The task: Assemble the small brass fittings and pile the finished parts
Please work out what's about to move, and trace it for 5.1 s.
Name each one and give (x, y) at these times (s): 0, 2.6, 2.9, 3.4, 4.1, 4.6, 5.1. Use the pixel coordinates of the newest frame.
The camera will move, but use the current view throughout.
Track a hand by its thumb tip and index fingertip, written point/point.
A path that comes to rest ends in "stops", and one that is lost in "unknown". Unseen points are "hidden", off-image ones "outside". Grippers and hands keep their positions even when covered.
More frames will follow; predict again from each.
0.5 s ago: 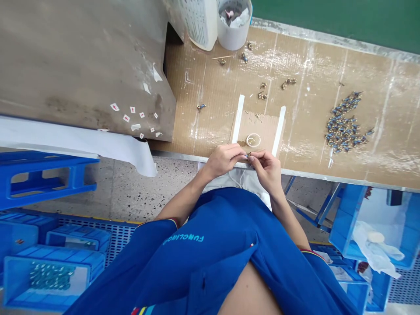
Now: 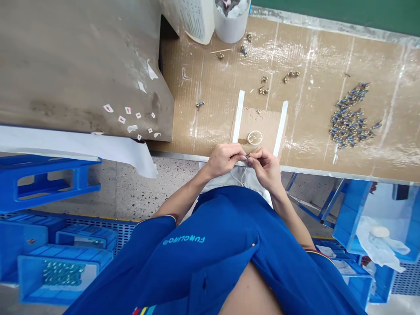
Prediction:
small pink piece: hidden hidden hidden hidden (121, 186) (232, 163) (245, 152)
thin glue toothpick: hidden hidden hidden hidden hidden (300, 149) (254, 140)
left hand: (245, 155)/(243, 161) (114, 102)/(106, 90) (118, 121)/(117, 120) (115, 119)/(121, 110) (123, 170)/(112, 169) (235, 167)/(229, 162) (247, 153)/(246, 154)
right hand: (246, 158)/(248, 161) (375, 144)/(362, 148) (377, 147)/(361, 152) (366, 147)/(361, 150) (371, 148)/(362, 150) (310, 144)/(308, 141) (254, 137)/(251, 138)

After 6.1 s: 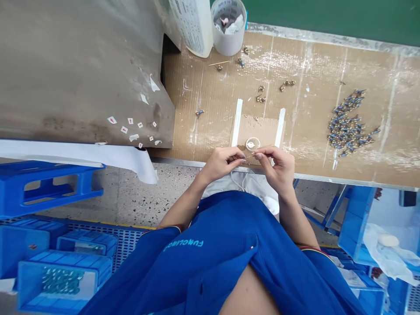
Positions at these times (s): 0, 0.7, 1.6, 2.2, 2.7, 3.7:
small brass fitting: (259, 99) (259, 99) (259, 99) (262, 104) (251, 162) (247, 163)
thin glue toothpick: (250, 157) (248, 157) (273, 119) hidden hidden hidden
right hand: (255, 153)/(252, 156) (252, 154)/(249, 158) (268, 120)/(266, 113) (264, 102)/(264, 105) (251, 160)/(253, 161) (248, 163)/(251, 169)

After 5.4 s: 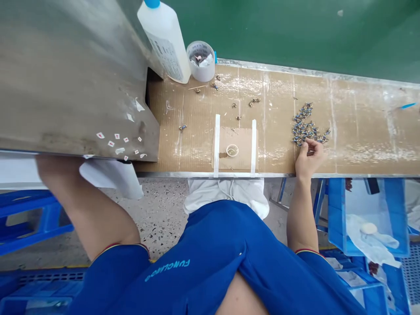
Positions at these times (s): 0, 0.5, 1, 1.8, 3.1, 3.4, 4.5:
small pink piece: hidden hidden hidden hidden (217, 167) (214, 163) (227, 165)
right hand: (305, 143)/(304, 142) (306, 146)/(304, 146) (306, 149)/(306, 148) (303, 149)/(306, 149) (233, 148)/(234, 150) (233, 151)/(234, 150) (233, 153)/(235, 159)

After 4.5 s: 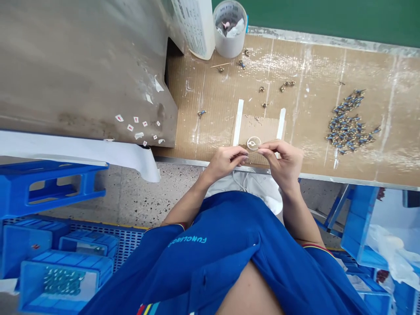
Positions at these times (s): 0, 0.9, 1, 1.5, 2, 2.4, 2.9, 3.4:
small brass fitting: (261, 88) (261, 88) (261, 88) (261, 88) (262, 90) (273, 90) (257, 160) (250, 162)
right hand: (258, 147)/(258, 153) (253, 148)/(253, 154) (252, 148)/(253, 155) (257, 141)/(258, 146) (262, 90)/(261, 90) (268, 89)/(272, 97) (258, 156)/(259, 156) (251, 160)/(251, 160)

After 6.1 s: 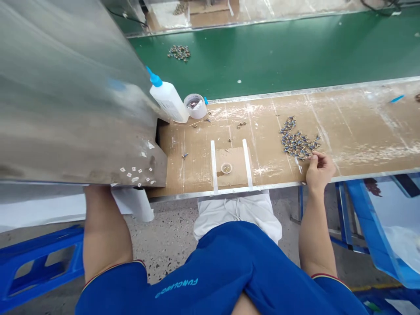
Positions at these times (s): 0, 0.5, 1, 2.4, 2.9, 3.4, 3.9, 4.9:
thin glue toothpick: hidden hidden hidden (227, 167) (228, 168) (231, 168) (226, 176) (224, 176)
right hand: (313, 155)/(309, 155) (309, 156)/(306, 156) (308, 159)/(307, 157) (227, 163)/(228, 166) (227, 166)/(227, 169) (233, 164)/(233, 166) (228, 172)/(227, 176) (226, 174)/(224, 177)

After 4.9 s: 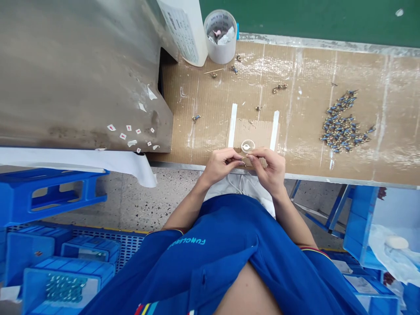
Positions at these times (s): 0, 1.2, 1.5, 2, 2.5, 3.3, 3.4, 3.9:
small brass fitting: (280, 87) (275, 88) (276, 98) (248, 161) (243, 164) (241, 168) (242, 168) (244, 163)
left hand: (244, 162)/(243, 163) (242, 164)/(240, 163) (242, 164)/(242, 163) (246, 164)/(241, 167) (247, 165)/(239, 169) (244, 165)/(238, 171) (245, 165)/(238, 171) (245, 163)/(242, 167)
right hand: (248, 156)/(246, 159) (274, 88)/(274, 92) (274, 100)/(275, 103) (246, 160)/(248, 159) (242, 163)/(244, 163) (243, 166)/(245, 171) (243, 166)/(245, 171) (245, 164)/(246, 164)

